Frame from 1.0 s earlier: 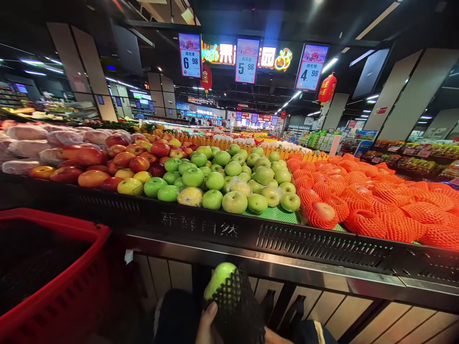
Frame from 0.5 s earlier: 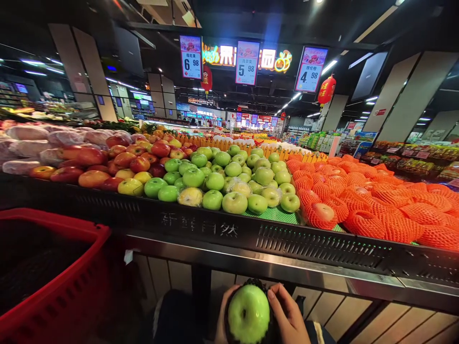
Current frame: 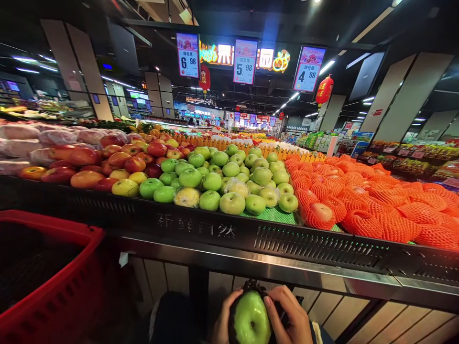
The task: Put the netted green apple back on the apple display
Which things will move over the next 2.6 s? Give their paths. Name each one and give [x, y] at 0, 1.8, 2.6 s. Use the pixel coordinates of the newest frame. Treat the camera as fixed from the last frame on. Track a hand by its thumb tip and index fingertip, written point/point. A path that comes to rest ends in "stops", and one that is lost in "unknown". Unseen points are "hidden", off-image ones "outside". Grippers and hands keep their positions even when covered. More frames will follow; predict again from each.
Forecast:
green apple in black foam net: [250, 318] [260, 310] [278, 206]
left hand: [244, 318]/[240, 294] [243, 326]/[246, 294] [234, 297]/[239, 263]
right hand: [268, 296]/[263, 303] [282, 316]/[260, 279] [271, 211]/[279, 196]

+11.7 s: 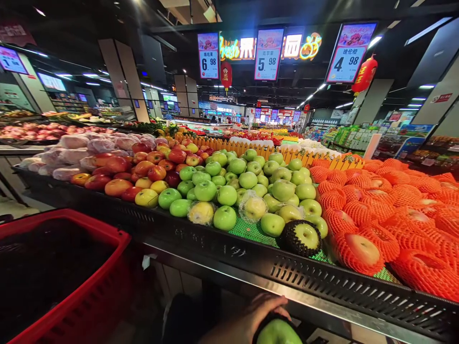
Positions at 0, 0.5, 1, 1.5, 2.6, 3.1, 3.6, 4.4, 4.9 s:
large green apple: [278, 333] [253, 262] [249, 220] [229, 208] [249, 211] [257, 205] [257, 204] [256, 207] [257, 209]
plastic-wrapped yellow-green apple: [252, 206] [252, 206] [252, 206] [254, 207] hidden [303, 199] stops
left hand: outside/[286, 301] [265, 290]/[245, 236] [256, 232]/[242, 209] [242, 213]/[218, 200] [258, 221]/[239, 204] [266, 214]/[246, 201] [267, 215]/[246, 201] [262, 218]/[246, 200] [259, 221]/[249, 204]

